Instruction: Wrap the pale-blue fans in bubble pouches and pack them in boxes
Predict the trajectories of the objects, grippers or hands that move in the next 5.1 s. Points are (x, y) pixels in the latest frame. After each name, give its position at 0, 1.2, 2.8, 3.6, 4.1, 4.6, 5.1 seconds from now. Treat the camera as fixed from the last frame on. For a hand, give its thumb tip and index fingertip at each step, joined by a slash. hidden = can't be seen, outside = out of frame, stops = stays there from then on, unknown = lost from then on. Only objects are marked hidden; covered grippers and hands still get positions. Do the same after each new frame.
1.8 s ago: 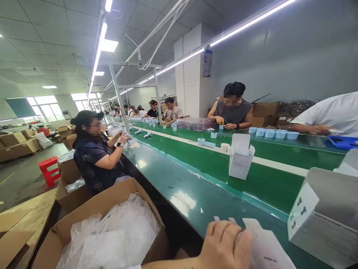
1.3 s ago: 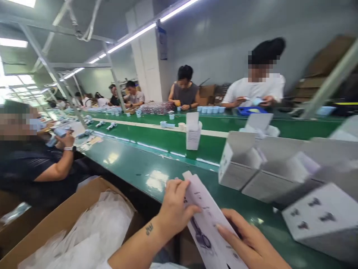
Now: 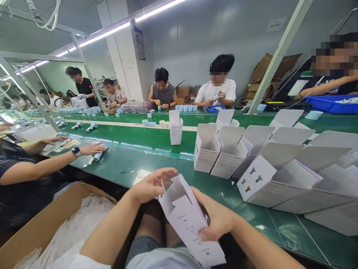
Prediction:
white printed fan box: (190, 223) (195, 213) (199, 220) (232, 175) (238, 166) (237, 169) (237, 169)
left hand: (167, 192)/(174, 170) (179, 185)/(177, 168) (183, 202)/(182, 181) (233, 185)/(212, 158) (239, 185)/(218, 163) (222, 182)/(200, 168) (336, 249)/(348, 231)
right hand: (202, 239)/(179, 194) (196, 227)/(189, 196) (205, 242)/(199, 191) outside outside outside outside

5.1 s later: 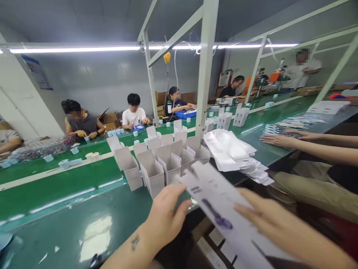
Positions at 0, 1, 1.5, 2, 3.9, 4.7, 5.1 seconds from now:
white printed fan box: (224, 213) outside (123, 248) (124, 241) outside (137, 180) (136, 180)
white printed fan box: hidden hidden hidden hidden (204, 164) (227, 150) (216, 173)
left hand: (186, 204)/(186, 190) (104, 260)/(112, 216) (119, 231)/(122, 217) (120, 227)/(125, 213) (111, 240)/(138, 241) (143, 194)/(122, 182) unknown
right hand: (235, 204)/(223, 193) outside/(132, 241) (143, 264)/(128, 240) (140, 261)/(127, 222) outside (221, 144)/(237, 142) unknown

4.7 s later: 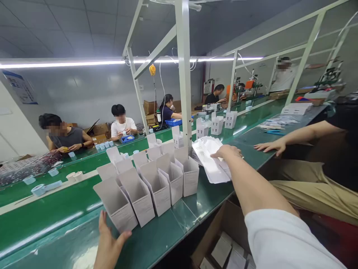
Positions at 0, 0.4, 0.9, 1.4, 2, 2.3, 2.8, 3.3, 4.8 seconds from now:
white printed fan box: (214, 161) (204, 193) outside outside outside outside outside outside outside

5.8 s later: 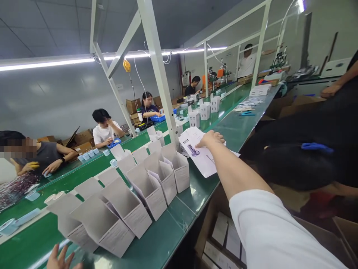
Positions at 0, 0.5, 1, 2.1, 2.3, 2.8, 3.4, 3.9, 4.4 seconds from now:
white printed fan box: (199, 151) (218, 211) outside hidden hidden outside outside outside outside
right hand: (191, 145)/(210, 135) (213, 196)/(216, 195) outside unknown

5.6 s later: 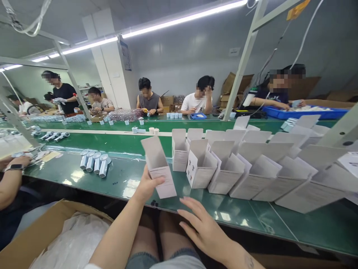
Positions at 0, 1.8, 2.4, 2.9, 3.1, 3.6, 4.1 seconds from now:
white printed fan box: (159, 169) hidden (164, 177) stops
pale-blue handheld fan: (104, 166) (100, 180) (115, 229) (106, 246) (97, 258) outside (103, 261)
clear bubble pouch: hidden hidden hidden hidden hidden outside (83, 250)
left hand: (165, 180)/(159, 165) outside (65, 256)/(63, 256) outside outside (97, 259)/(96, 255) (89, 249)/(90, 254)
right hand: (187, 219)/(177, 212) (96, 185)/(97, 185) (116, 225)/(114, 223) (106, 241)/(108, 237) (96, 255)/(99, 252) (96, 264)/(100, 244) (103, 253)/(98, 251)

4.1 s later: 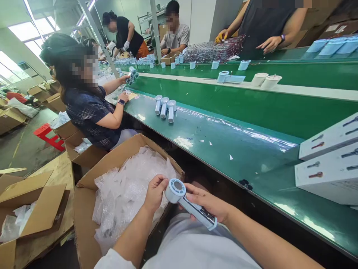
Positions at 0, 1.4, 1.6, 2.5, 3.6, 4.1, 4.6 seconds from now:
pale-blue handheld fan: (189, 203) (205, 212) (211, 211) (211, 210) (233, 233) (226, 165) (249, 128)
clear bubble pouch: (163, 178) (179, 178) (183, 175) (193, 179) (234, 231) (224, 164) (249, 127)
pale-blue handheld fan: (171, 111) (171, 111) (171, 111) (171, 111) (171, 111) (171, 111) (178, 115)
left hand: (169, 181)/(167, 183) (183, 179)/(183, 185) (188, 201)/(194, 202) (187, 203)/(194, 201) (198, 208)/(202, 213) unknown
right hand: (187, 196)/(175, 186) (193, 214)/(187, 194) (199, 203)/(197, 194) (201, 193)/(209, 200) unknown

